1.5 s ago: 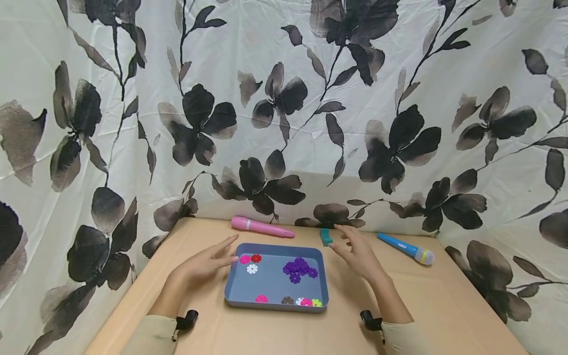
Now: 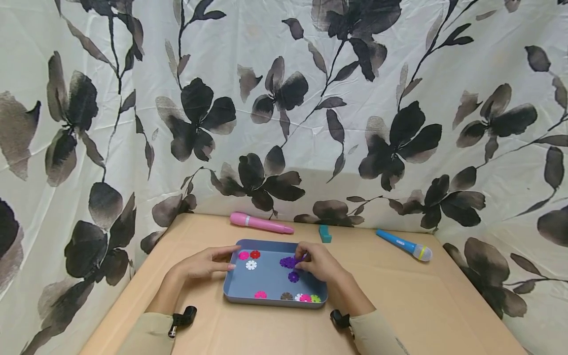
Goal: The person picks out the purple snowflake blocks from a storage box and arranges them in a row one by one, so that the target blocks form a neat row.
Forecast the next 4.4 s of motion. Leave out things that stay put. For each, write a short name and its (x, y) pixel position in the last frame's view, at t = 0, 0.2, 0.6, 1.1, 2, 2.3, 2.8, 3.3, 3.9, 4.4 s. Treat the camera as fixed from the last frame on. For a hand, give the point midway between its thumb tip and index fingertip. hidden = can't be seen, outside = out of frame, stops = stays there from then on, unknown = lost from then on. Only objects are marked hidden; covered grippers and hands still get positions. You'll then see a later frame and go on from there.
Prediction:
purple snowflake block: (304, 258) (303, 259) (319, 254) (334, 252) (330, 270) stops
right hand: (295, 265) (300, 262) (316, 255) (332, 255) (330, 273) (330, 272) (320, 252) (294, 269) (291, 279) (291, 280)

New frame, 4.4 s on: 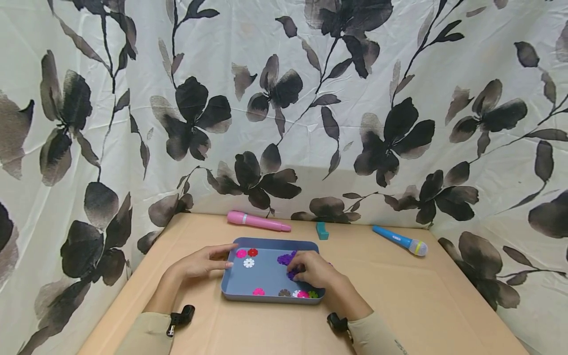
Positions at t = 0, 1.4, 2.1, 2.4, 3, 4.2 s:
purple snowflake block: (292, 273) (334, 252) (339, 263) stops
right hand: (289, 277) (335, 253) (339, 266) (338, 269) (337, 258) (305, 269)

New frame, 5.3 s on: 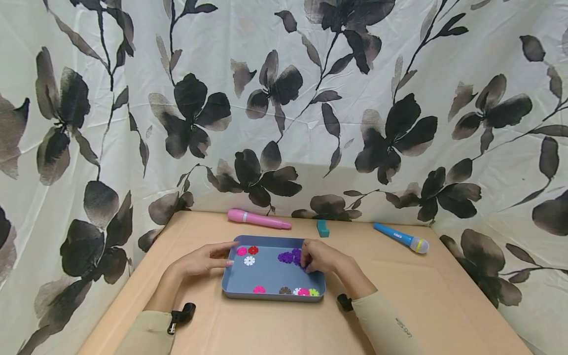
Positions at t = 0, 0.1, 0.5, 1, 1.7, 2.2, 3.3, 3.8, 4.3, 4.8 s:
purple snowflake block: (307, 263) (307, 263) (307, 265) (307, 264) (307, 254) (333, 244) (348, 262) stops
right hand: (303, 273) (303, 273) (304, 273) (305, 274) (306, 257) (329, 248) (347, 265) (347, 268) (347, 268) (333, 249)

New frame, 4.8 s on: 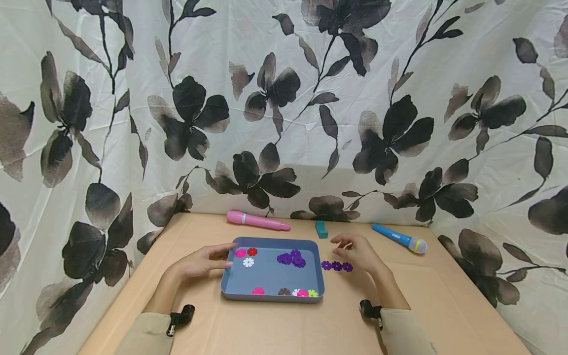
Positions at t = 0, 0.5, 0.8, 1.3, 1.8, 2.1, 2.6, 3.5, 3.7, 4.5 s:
purple snowflake block: hidden hidden hidden hidden (298, 259) (298, 259) (302, 253) (345, 241) (349, 249) (357, 266)
right hand: (331, 249) (307, 251) (300, 255) (295, 259) (295, 263) (296, 266) (300, 257) (345, 244) (350, 250) (358, 268)

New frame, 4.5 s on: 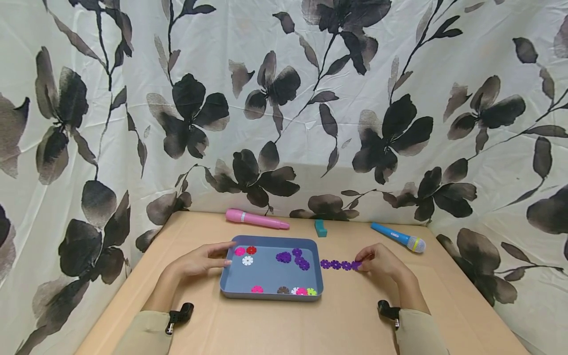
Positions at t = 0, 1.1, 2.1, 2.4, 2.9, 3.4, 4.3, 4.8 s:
purple snowflake block: (304, 265) (304, 265) (304, 265) (304, 265) (304, 265) (303, 266) (314, 250) (333, 247)
right hand: (357, 267) (346, 248) (305, 258) (301, 267) (302, 270) (302, 274) (316, 252) (334, 248)

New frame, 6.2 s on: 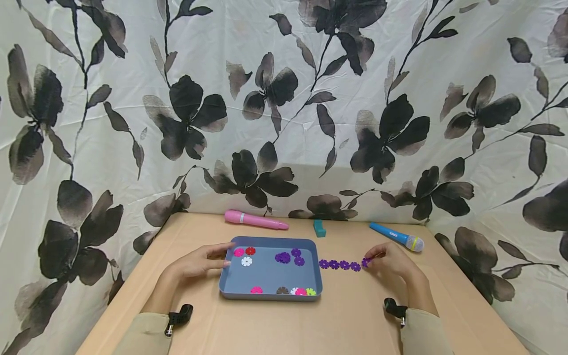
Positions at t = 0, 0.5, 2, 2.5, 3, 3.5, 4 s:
right hand: (368, 263) (367, 269) (335, 240) (313, 247) (302, 255) (298, 263) (296, 263)

